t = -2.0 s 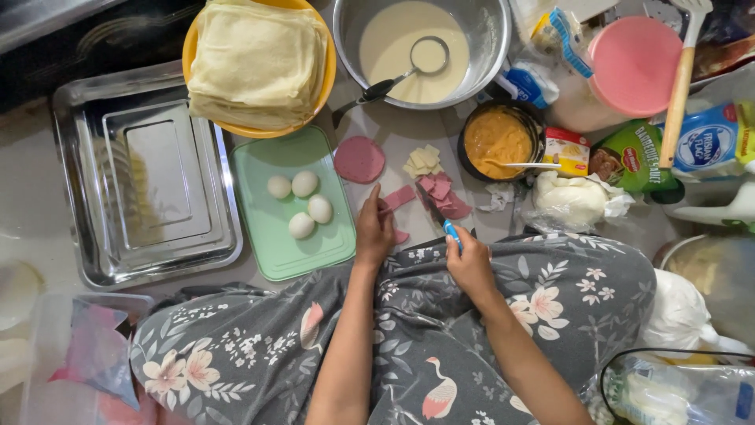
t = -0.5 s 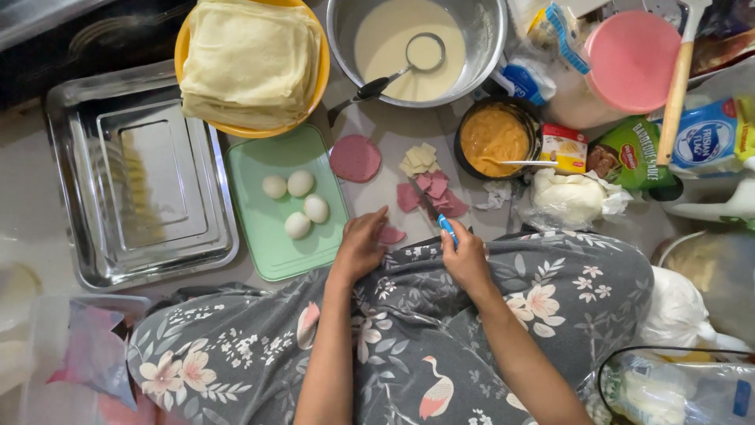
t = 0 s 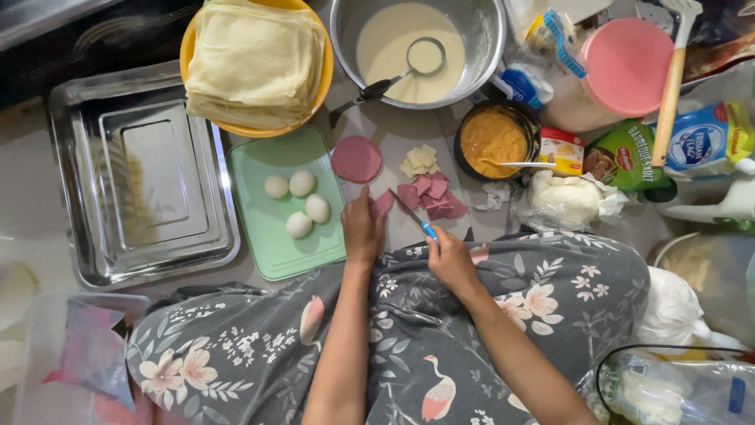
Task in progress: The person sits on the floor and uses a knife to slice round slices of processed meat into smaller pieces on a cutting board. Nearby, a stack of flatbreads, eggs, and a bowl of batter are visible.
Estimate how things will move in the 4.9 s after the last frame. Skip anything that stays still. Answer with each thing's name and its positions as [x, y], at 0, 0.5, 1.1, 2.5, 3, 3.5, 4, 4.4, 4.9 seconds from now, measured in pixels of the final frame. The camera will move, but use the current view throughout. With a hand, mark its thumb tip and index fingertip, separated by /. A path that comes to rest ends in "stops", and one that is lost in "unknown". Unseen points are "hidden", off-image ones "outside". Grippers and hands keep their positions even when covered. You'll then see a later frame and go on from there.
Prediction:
small knife with blue handle: [419, 221] [403, 227] [408, 225] [419, 236] [424, 230] [405, 231] [398, 230] [406, 237] [435, 226]
left hand: [384, 215]/[367, 188] [377, 224]/[351, 194] [377, 223]/[354, 193] [381, 221]/[358, 192] [377, 217]/[358, 191] [373, 224]/[352, 196] [374, 226]/[352, 197] [374, 223]/[353, 197] [376, 224]/[363, 196]
right hand: [428, 237]/[427, 228] [414, 245]/[414, 233] [417, 242]/[417, 230] [430, 255]/[428, 244] [432, 249]/[432, 238] [417, 249]/[416, 237] [410, 249]/[409, 236] [418, 255]/[417, 244] [445, 246]/[445, 237]

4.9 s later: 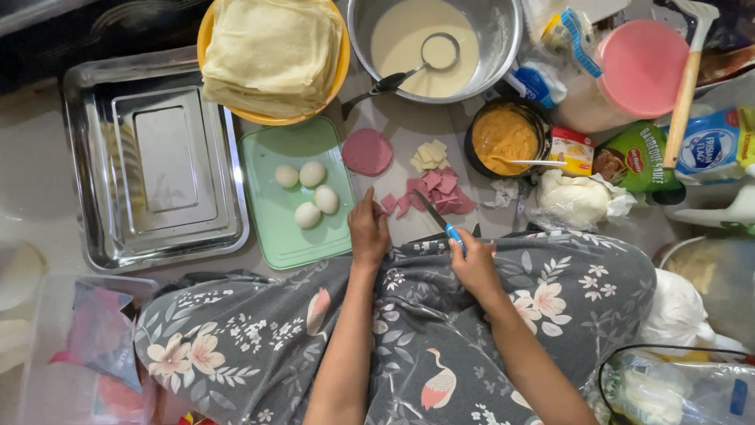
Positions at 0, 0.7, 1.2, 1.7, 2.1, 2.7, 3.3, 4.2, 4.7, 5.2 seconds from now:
small knife with blue handle: [442, 222] [448, 210] [454, 208] [448, 213] [437, 210] [435, 208] [439, 206] [424, 218] [410, 211] [406, 209]
curved strip of pink meat: [390, 204] [401, 203] [420, 199] hidden hidden hidden hidden hidden hidden hidden
round slice of pink meat: [367, 152] [367, 152] [367, 152] [367, 152] [368, 149] [369, 150] [375, 157] [391, 198] stops
left hand: [383, 218]/[372, 189] [406, 213]/[394, 179] [411, 215]/[411, 186] [388, 190]/[377, 168] [377, 163]/[351, 129] [366, 155]/[354, 133] [369, 160]/[372, 153] [401, 222]/[369, 179] [396, 223]/[360, 177] [397, 223]/[358, 178]
right hand: [452, 242]/[452, 233] [455, 229]/[453, 222] [461, 226]/[458, 219] [456, 229]/[454, 222] [446, 228]/[444, 219] [443, 225]/[440, 218] [447, 223]/[444, 215] [431, 235]/[429, 226] [417, 231]/[416, 219] [415, 229]/[415, 218]

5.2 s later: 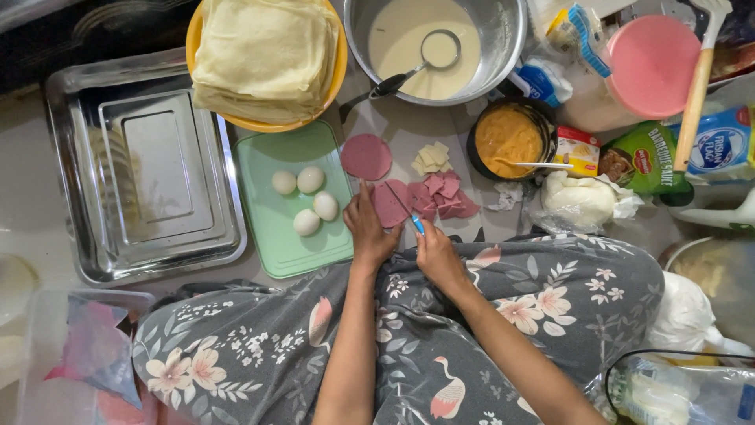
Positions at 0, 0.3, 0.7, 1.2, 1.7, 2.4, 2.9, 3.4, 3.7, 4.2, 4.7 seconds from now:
small knife with blue handle: [409, 213] [407, 213] [418, 228] [433, 240] [395, 219] [396, 221] [433, 247] [449, 215] stops
round slice of pink meat: [390, 202] [390, 202] [391, 204] [389, 205] [389, 202] [390, 202] [389, 204] [392, 203] [394, 201] [393, 207] [406, 199]
rectangular strip of pink meat: hidden hidden hidden hidden hidden hidden hidden hidden hidden [383, 214] [351, 215]
left hand: [400, 227]/[359, 182] [402, 226]/[359, 182] [400, 226]/[361, 183] [395, 231]/[353, 189] [389, 228]/[350, 187] [388, 231]/[356, 188] [391, 227]/[358, 187] [382, 215]/[368, 187] [385, 202]/[377, 173] [381, 211]/[366, 184] [393, 209]/[405, 169]
right hand: [418, 233]/[418, 221] [416, 233]/[416, 221] [430, 248]/[430, 238] [446, 264]/[446, 254] [406, 242]/[406, 229] [406, 243]/[408, 237] [448, 270]/[446, 260] [456, 235]/[454, 227] stops

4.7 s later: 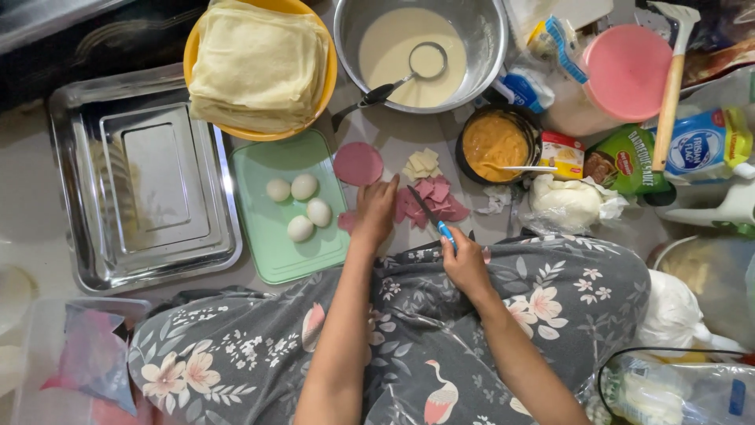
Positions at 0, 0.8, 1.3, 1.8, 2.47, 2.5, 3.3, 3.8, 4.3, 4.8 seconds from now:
small knife with blue handle: [435, 221] [407, 221] [403, 220] [417, 238] [395, 228] [395, 227] [433, 224] [437, 218] [449, 212] [466, 211]
round slice of pink meat: [398, 205] [380, 203] [382, 203] [383, 205] [382, 202] [382, 202] [383, 201] [392, 198] [407, 196] hidden
left hand: [385, 216]/[396, 177] [383, 220]/[361, 189] [380, 214]/[359, 187] [381, 214]/[360, 190] [377, 216]/[357, 191] [376, 216]/[356, 190] [377, 216]/[364, 187] [383, 212]/[373, 181] [389, 211]/[392, 177] [437, 203]/[423, 172]
right hand: [444, 238]/[442, 230] [417, 239]/[416, 228] [412, 238]/[410, 226] [428, 260]/[429, 249] [406, 246]/[406, 236] [405, 246]/[405, 236] [442, 243]/[440, 234] [445, 236]/[442, 228] [455, 230]/[452, 222] [468, 225]/[467, 218]

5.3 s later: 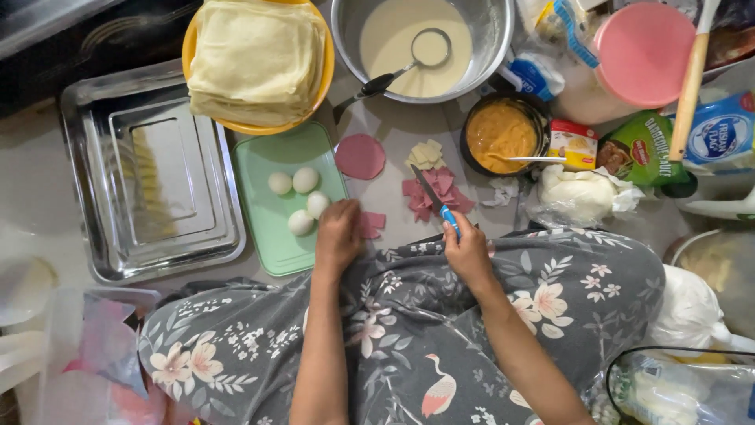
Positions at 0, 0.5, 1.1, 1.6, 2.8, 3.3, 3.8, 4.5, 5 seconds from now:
small knife with blue handle: [440, 205] [430, 210] [423, 215] [412, 214] [403, 223] [421, 239] [441, 213] [460, 199] [472, 197]
curved strip of pink meat: [368, 233] [369, 226] [386, 198] [385, 196] [385, 195] [386, 196] [394, 192] [410, 186] hidden
left hand: [357, 224]/[359, 204] [362, 235]/[360, 224] [385, 216]/[371, 183] [388, 210]/[371, 179] [379, 208]/[363, 184] [378, 208]/[370, 186] [390, 203]/[379, 176] [405, 196]/[396, 168] [446, 191]/[438, 158]
right hand: [447, 223]/[443, 215] [437, 229]/[435, 220] [431, 233]/[431, 224] [423, 236]/[425, 224] [414, 241]/[416, 229] [434, 257]/[433, 247] [448, 232]/[448, 223] [466, 219]/[463, 209] [476, 214]/[472, 205]

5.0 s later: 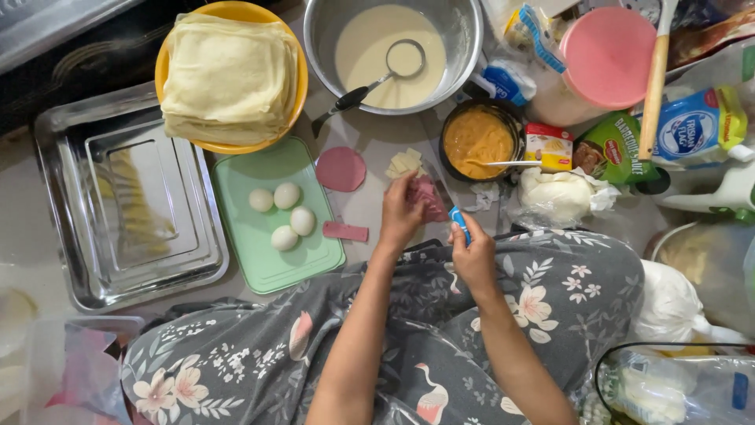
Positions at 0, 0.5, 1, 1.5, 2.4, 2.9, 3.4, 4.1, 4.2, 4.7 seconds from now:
small knife with blue handle: [452, 208] [443, 211] [423, 220] [399, 235] [399, 247] [389, 246] [384, 245] [420, 236] [424, 227] [429, 221]
rectangular strip of pink meat: [346, 231] [353, 229] [360, 226] [376, 214] [379, 211] [377, 214] [376, 213] [379, 212] [380, 209] [384, 206]
left hand: [427, 202]/[417, 171] [366, 242]/[362, 208] [349, 237]/[348, 211] [368, 236]/[345, 205] [369, 228]/[350, 204] [363, 240]/[339, 213] [361, 237]/[338, 210] [367, 239]/[354, 212] [368, 234]/[360, 208] [372, 227]/[359, 201]
right hand: [456, 224]/[453, 215] [449, 227]/[445, 220] [432, 236]/[428, 227] [411, 253]/[411, 241] [412, 267]/[414, 256] [400, 266]/[400, 253] [396, 264]/[396, 251] [426, 251]/[428, 241] [432, 245]/[433, 236] [437, 239]/[435, 229]

